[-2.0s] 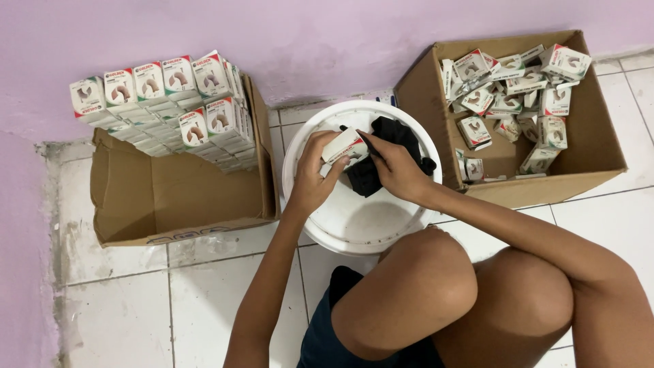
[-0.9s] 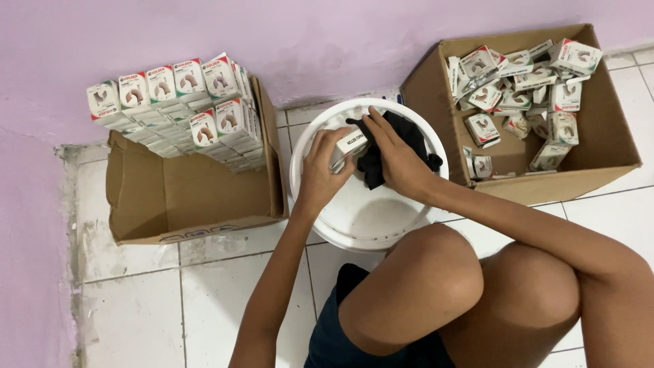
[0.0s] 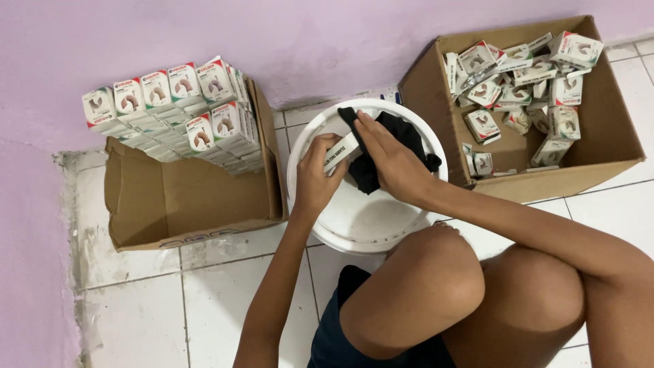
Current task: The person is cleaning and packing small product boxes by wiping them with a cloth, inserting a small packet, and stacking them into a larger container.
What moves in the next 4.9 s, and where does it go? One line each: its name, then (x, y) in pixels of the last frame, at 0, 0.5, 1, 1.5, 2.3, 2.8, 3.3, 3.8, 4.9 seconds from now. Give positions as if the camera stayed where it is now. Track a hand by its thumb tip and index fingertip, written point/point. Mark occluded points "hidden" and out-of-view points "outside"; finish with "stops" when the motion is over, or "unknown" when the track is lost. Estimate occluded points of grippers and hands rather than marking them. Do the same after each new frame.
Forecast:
small white product box: (340, 152) (344, 156) (340, 152) (339, 150) (343, 155) (353, 149) (340, 145) (365, 135) (344, 164)
black cloth: (390, 145) (386, 148) (387, 149) (389, 148) (385, 144) (398, 147) (391, 149) (365, 163) (365, 163)
left hand: (346, 154)/(339, 145) (356, 161)/(341, 148) (352, 157)/(336, 144) (351, 156)/(325, 132) (354, 177)/(315, 118) (360, 171)/(309, 114) (329, 140)/(327, 129) (342, 147)/(342, 145) (329, 149)/(331, 150)
right hand: (380, 157)/(356, 123) (369, 157)/(357, 118) (378, 160)/(359, 124) (382, 159)/(361, 124) (355, 188)/(347, 141) (369, 165)/(371, 127) (362, 164)/(353, 137) (394, 133)/(387, 107) (348, 174)/(347, 128)

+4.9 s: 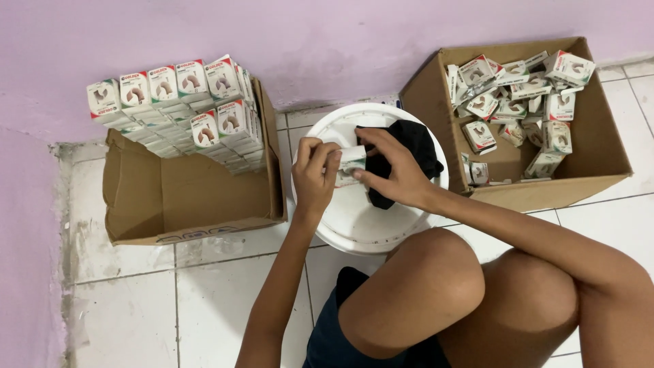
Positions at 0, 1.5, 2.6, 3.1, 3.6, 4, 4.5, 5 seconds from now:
small white product box: (349, 165) (358, 169) (360, 172) (362, 171) (361, 174) stops
left hand: (336, 150)/(337, 151) (372, 179)/(346, 131) (373, 182)/(349, 131) (361, 171)/(347, 131) (353, 168)/(343, 125) (331, 166)/(334, 131) (338, 178)/(319, 143) (355, 188)/(342, 153)
right hand: (354, 175)/(355, 130) (367, 162)/(356, 151) (359, 172)/(353, 158) (372, 156)/(360, 147) (375, 162)/(368, 153) (373, 165)/(369, 165) (372, 177)/(370, 170) (368, 162)/(373, 162)

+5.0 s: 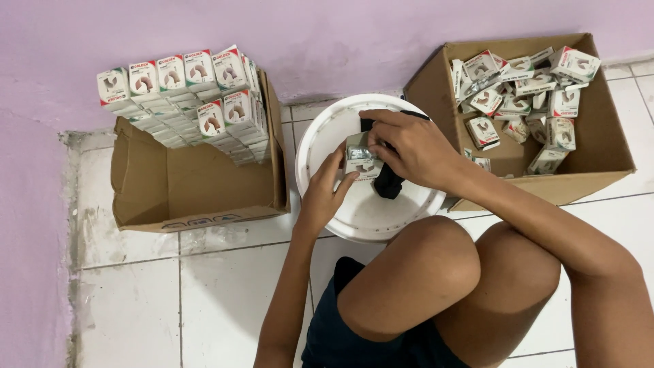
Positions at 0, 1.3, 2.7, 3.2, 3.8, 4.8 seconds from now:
small white product box: (362, 164) (346, 145) stops
black cloth: (389, 158) (394, 147) (621, 156) (422, 174) (425, 159) (416, 159)
clear packet of white cable clips: (360, 153) (373, 195) (404, 177) (401, 176) hidden (395, 172)
left hand: (358, 174)/(346, 140) (379, 200)/(372, 187) (408, 182)/(393, 156) (420, 189)/(390, 147) (400, 185)/(395, 157) (401, 182)/(393, 151)
right hand: (372, 147)/(377, 147) (400, 141)/(393, 129) outside (423, 173)/(403, 162) (411, 183)/(394, 157) (411, 178)/(397, 162)

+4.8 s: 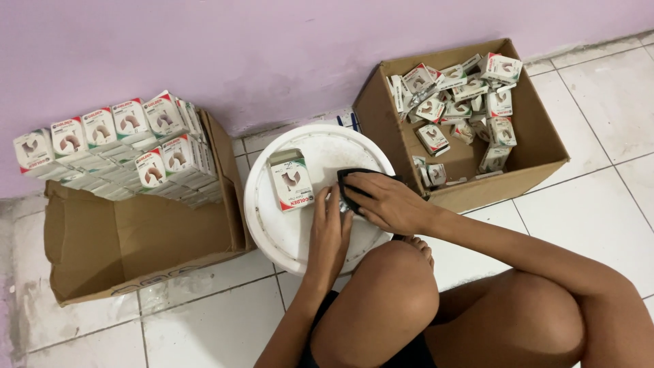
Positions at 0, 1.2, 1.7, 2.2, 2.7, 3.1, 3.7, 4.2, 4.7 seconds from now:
black cloth: (363, 187) (356, 190) (358, 187) (352, 192) (362, 190) (362, 191) (369, 197) (369, 208) (362, 207)
left hand: (351, 212)/(339, 182) (352, 238)/(351, 217) (355, 239)/(349, 217) (348, 241)/(347, 218) (353, 242)/(343, 220) (356, 241)/(344, 213) (355, 242)/(345, 218) (354, 240)/(349, 219) (347, 240)/(348, 219)
right hand: (360, 208)/(345, 193) (354, 237)/(333, 196) (348, 232)/(334, 183) (348, 240)/(327, 199) (331, 233)/(320, 181) (326, 230)/(321, 177) (328, 219)/(330, 177) (325, 231)/(338, 183) (324, 237)/(339, 188)

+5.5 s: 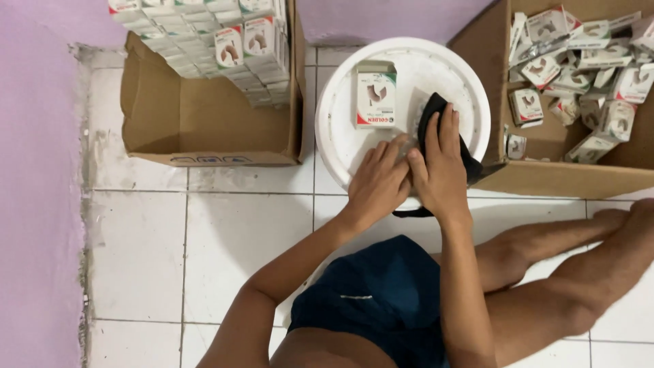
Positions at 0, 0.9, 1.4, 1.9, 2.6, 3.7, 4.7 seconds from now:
black cloth: (443, 145) (452, 143) (450, 146) (450, 149) (496, 167) (443, 163) (439, 165)
clear packet of white cable clips: (420, 117) (427, 119) (426, 121) (427, 122) (432, 126) (432, 121) (432, 116)
left hand: (406, 174)/(411, 159) (403, 171)/(413, 153) (409, 172)/(408, 160) (409, 174)/(415, 167) (410, 176)/(423, 163) (410, 176)/(413, 172) (403, 176)/(402, 178)
right hand: (409, 149)/(433, 114) (422, 141)/(447, 116) (426, 141)/(450, 115) (424, 137)/(449, 112) (543, 164)/(552, 139) (418, 158)/(427, 146) (400, 147)/(410, 150)

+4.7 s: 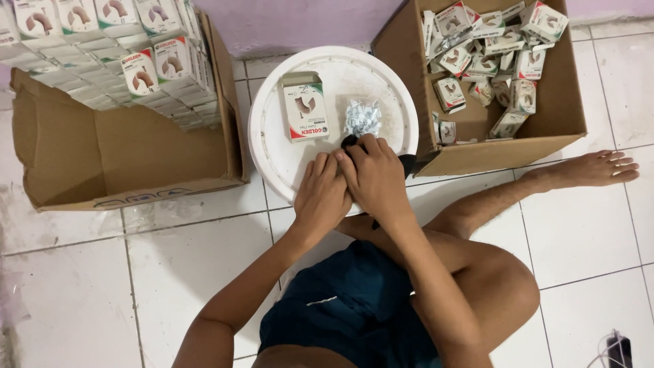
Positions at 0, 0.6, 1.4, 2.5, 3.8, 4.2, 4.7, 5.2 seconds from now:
black cloth: (378, 166) (379, 179) (399, 133) (388, 140) (392, 155) (393, 156) (387, 144) (387, 146)
clear packet of white cable clips: (363, 119) (363, 115) (362, 118) (354, 119) (353, 123) (355, 124) (349, 120) hidden
left hand: (347, 181)/(347, 183) (349, 177)/(349, 178) (351, 172)/(358, 166) (354, 169)/(359, 157) (359, 168)/(354, 137) (359, 168)/(356, 138) (357, 169)/(360, 146) (356, 169)/(357, 156)
right hand: (337, 154)/(349, 154) (346, 161)/(348, 156) (429, 110)/(415, 103) (355, 131)/(359, 97) (368, 138)/(365, 129) (368, 138)/(369, 134) (355, 137)/(357, 106) (345, 141)/(348, 114)

